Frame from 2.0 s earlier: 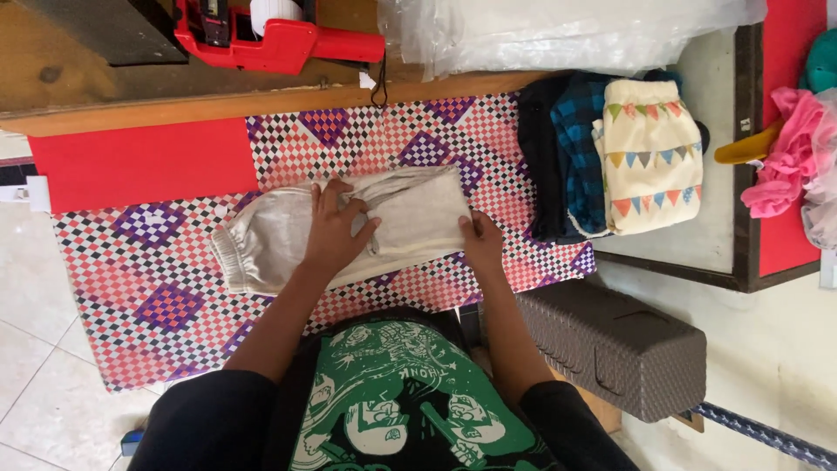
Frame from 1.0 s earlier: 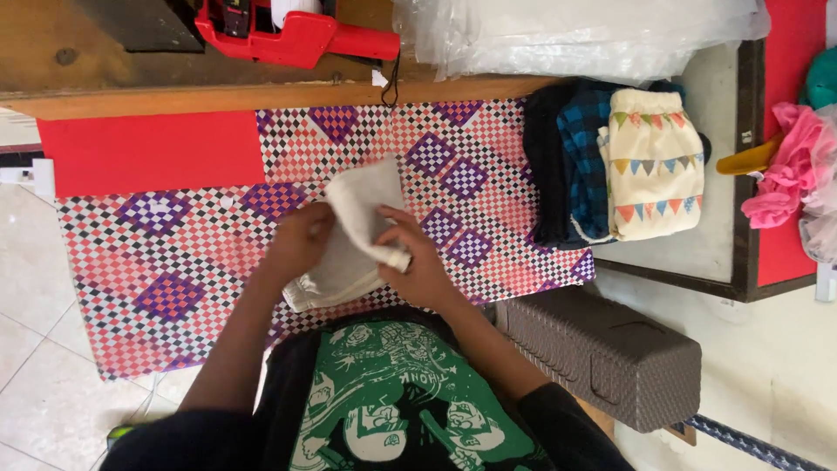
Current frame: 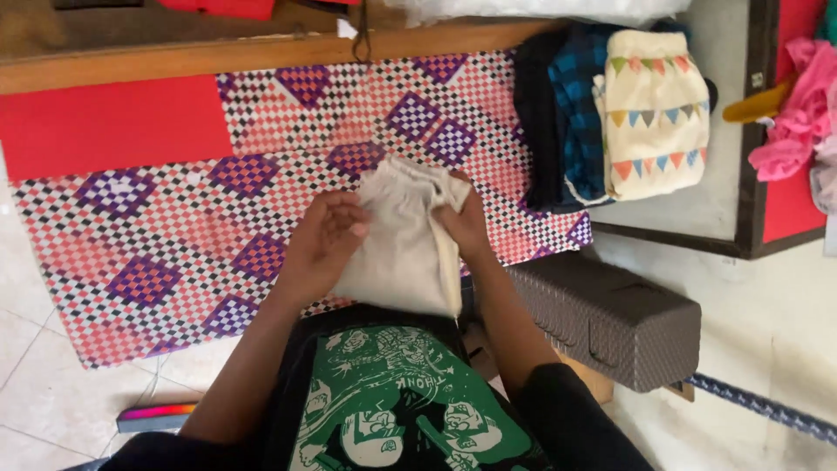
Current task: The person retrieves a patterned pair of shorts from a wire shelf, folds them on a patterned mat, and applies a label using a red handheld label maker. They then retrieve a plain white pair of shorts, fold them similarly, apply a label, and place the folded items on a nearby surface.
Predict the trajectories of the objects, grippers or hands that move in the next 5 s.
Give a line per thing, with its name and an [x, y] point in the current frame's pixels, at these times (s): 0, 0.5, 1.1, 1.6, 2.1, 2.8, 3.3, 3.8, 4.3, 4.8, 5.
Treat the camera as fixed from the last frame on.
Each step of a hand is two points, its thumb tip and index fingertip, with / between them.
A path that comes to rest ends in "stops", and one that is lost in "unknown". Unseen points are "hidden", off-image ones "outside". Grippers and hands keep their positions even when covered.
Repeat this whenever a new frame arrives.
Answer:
white shorts: [403, 239] [405, 227] [415, 217] [443, 196] [453, 201] [448, 194] [446, 180] [443, 180] [446, 198] stops
red handheld label gun: [242, 5] [242, 5] [242, 5] [242, 5] [242, 5] [242, 5] [242, 5] [242, 5] [230, 6] [439, 194] [467, 219]
left hand: [362, 224]/[355, 198] [374, 242]/[358, 237] [367, 233]/[361, 244] [397, 223]/[390, 220] [414, 199]/[401, 179] [439, 204]/[445, 171] [436, 186]/[440, 152] [404, 183]/[408, 142] [198, 29]/[231, 8] [425, 281]/[430, 222] [457, 281]/[423, 211]
right hand: [433, 209]/[442, 178] [421, 184]/[432, 181] [445, 205]/[458, 203] [483, 206]/[478, 209] [488, 204]/[501, 192] [445, 201]/[464, 174] [443, 184]/[462, 154] [420, 182]/[426, 157] [297, 76]/[297, 23] [429, 238]/[450, 204] [456, 265]/[471, 253]

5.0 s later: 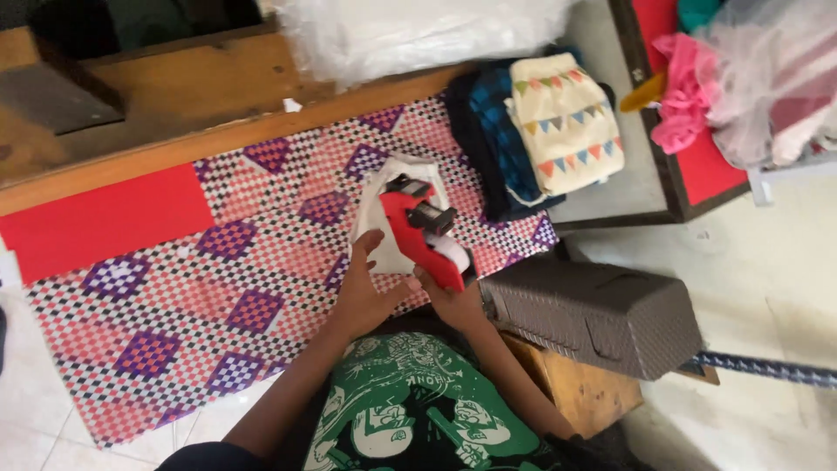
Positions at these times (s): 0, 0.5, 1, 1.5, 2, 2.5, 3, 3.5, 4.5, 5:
white shorts: [383, 222] [383, 222] [383, 222] [383, 222] [383, 222] [383, 222] [383, 222] [405, 217] [598, 104] [620, 105]
red handheld label gun: [426, 235] [439, 222] [432, 213] [418, 230] [448, 241] [297, 166] [200, 75] [229, 110] stops
left hand: [415, 284]/[377, 231] [490, 266]/[415, 210] [461, 241]/[403, 202] [419, 263]/[382, 204] [402, 252]/[373, 207] [301, 211]/[270, 180] [217, 129]/[197, 98] [382, 250]/[354, 234] [571, 134]/[538, 127] [605, 98]/[616, 70]
right hand: [425, 278]/[437, 265] [440, 248]/[451, 236] [424, 251]/[432, 239] [434, 266]/[452, 273] [467, 276]/[478, 278] [319, 236]/[315, 208] [210, 145]/[227, 126] [426, 246]/[453, 222] [622, 138]/[632, 106] [574, 152]/[617, 114]

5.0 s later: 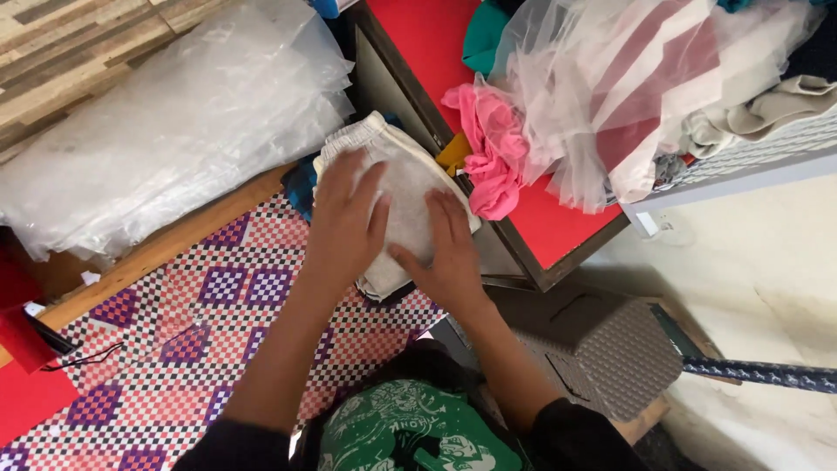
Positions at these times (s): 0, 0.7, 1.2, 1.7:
left hand: [387, 194]/[386, 162] [402, 196]/[405, 159] [402, 198]/[405, 163] [397, 194]/[398, 161]
right hand: [389, 250]/[426, 196] [367, 254]/[414, 190] [369, 253]/[414, 191] [375, 250]/[414, 195]

